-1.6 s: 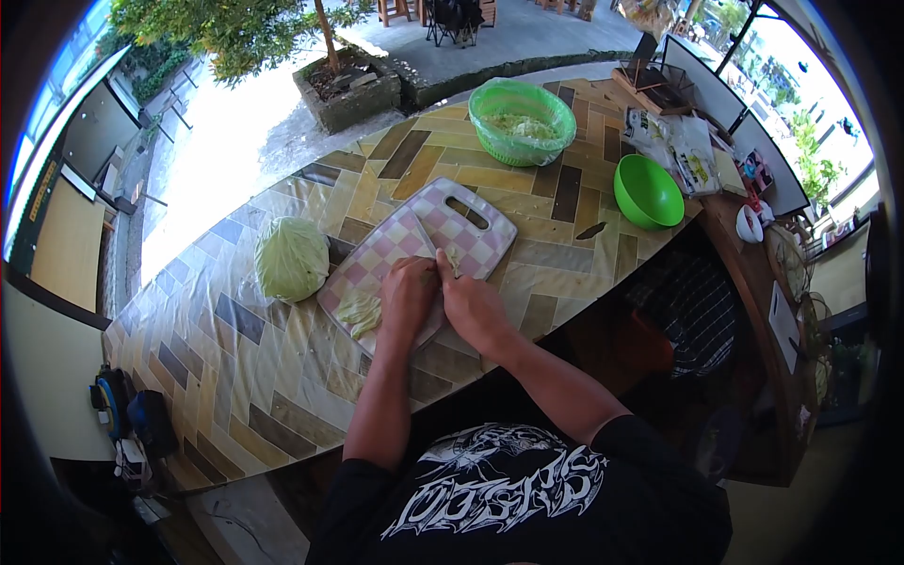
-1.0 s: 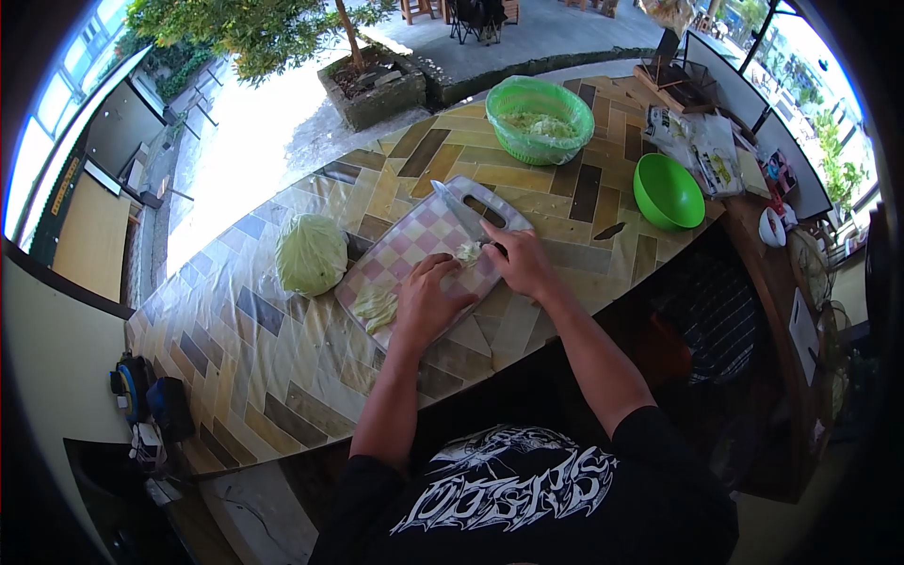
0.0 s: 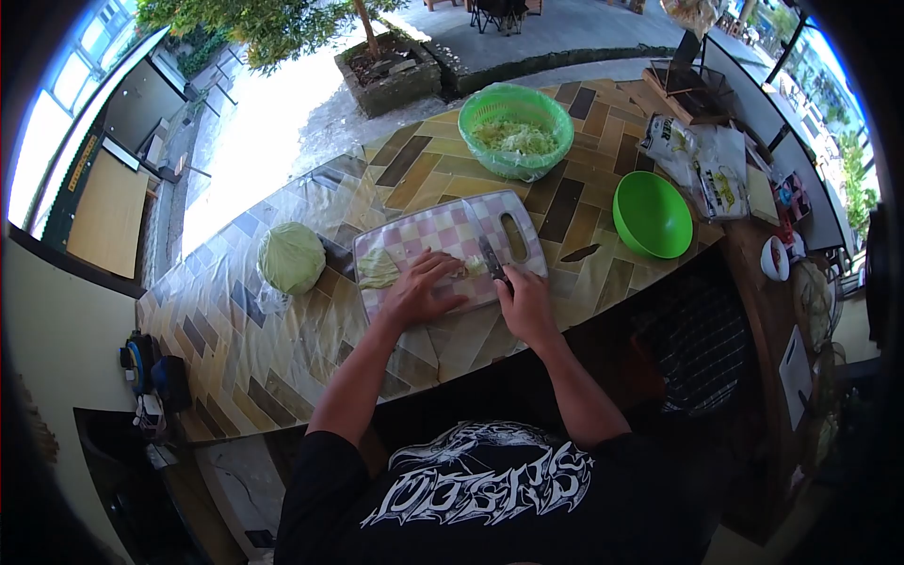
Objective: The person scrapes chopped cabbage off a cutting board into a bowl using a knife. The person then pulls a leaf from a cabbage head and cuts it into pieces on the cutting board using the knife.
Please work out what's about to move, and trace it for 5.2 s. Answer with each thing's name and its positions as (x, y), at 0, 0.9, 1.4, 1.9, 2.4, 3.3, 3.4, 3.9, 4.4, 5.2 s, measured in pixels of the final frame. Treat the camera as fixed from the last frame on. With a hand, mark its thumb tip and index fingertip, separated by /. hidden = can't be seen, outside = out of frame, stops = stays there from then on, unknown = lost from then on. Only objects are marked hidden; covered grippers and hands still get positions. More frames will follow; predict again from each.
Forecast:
kitchen knife: (492, 260) (467, 278) (458, 259) (457, 260) (457, 260) (454, 257) stops
small bundle of cabbage leaf: (465, 267) (456, 266) hidden hidden hidden hidden hidden hidden (445, 274) (441, 277)
left hand: (461, 299)/(462, 268) (451, 278)/(452, 273) (449, 277)/(450, 271) (449, 277)/(449, 269) (447, 282)/(448, 271) stops
right hand: (497, 282)/(502, 269) (483, 319)/(480, 287) (476, 306)/(475, 272) (467, 303)/(470, 270) (464, 304)/(467, 269) (463, 304)/(465, 268) (463, 297)/(466, 261) (461, 293)/(462, 255) (460, 290)/(462, 251) (459, 303)/(463, 264)

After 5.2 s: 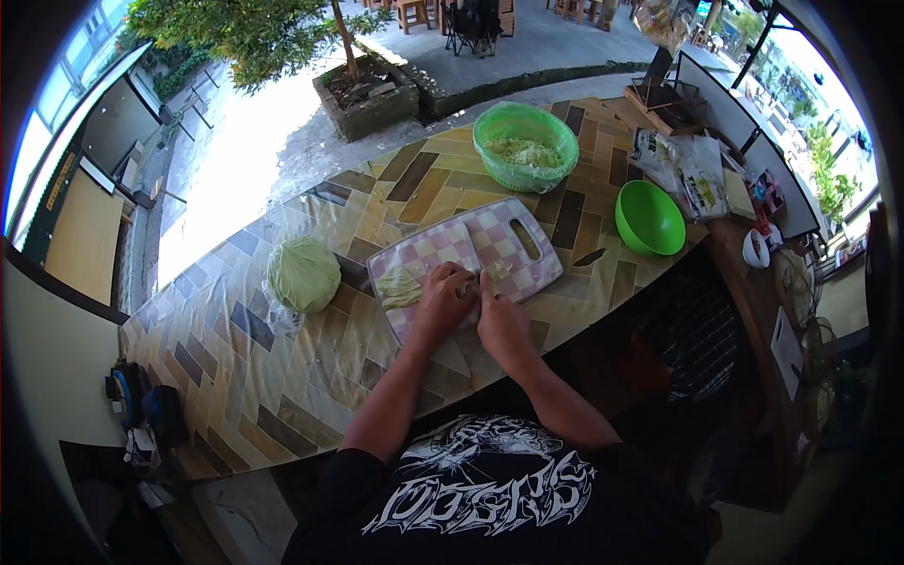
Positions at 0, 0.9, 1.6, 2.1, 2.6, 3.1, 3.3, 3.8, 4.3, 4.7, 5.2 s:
kitchen knife: (477, 260) (476, 261) (477, 255) (478, 256) (492, 284) (480, 288) (478, 285) (485, 285) (473, 266) (474, 259) (473, 255)
small bundle of cabbage leaf: (468, 287) (465, 287) (468, 285) (469, 278) (471, 270) (468, 269) (469, 267) (474, 268) (469, 268) (465, 268) (460, 268)
right hand: (487, 311)/(488, 273) (483, 311)/(488, 271) (482, 301)/(487, 264) (484, 300)/(487, 264) (506, 320)/(506, 285) (494, 332)/(491, 301) (492, 335)/(489, 300) (495, 335)/(495, 300) (491, 316)/(490, 277) (490, 310)/(488, 274) (486, 304)/(485, 268)

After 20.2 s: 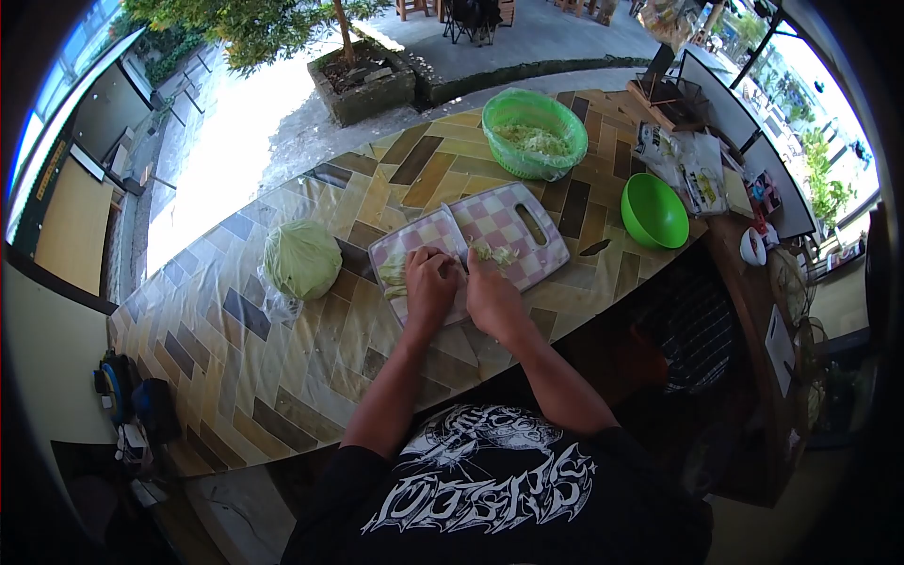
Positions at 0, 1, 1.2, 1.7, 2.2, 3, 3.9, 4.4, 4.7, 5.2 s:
kitchen knife: (460, 242) (481, 259) (475, 268) (500, 254) (484, 264) (488, 260) (484, 284) (472, 281) (469, 284) (457, 265)
bunch of cabbage leaf strips: (391, 274) (391, 274) (408, 263) (421, 273) (455, 270) (447, 265) (446, 274) hidden hidden hidden
left hand: (450, 266)/(449, 261) (451, 263)/(453, 255) (417, 264)/(419, 245) (412, 285)/(414, 264) (459, 273)/(454, 254) (447, 266)/(452, 253) (457, 276)/(457, 268) (451, 277)/(454, 267) (454, 280)/(455, 270) (450, 271)/(452, 263)
right hand: (475, 288)/(479, 248) (496, 300)/(498, 267) (490, 307)/(489, 271) (509, 300)/(512, 270) (493, 306)/(497, 270) (497, 305)/(505, 270) (492, 317)/(499, 284) (478, 321)/(482, 285) (479, 320)/(479, 283) (472, 324)/(471, 284)

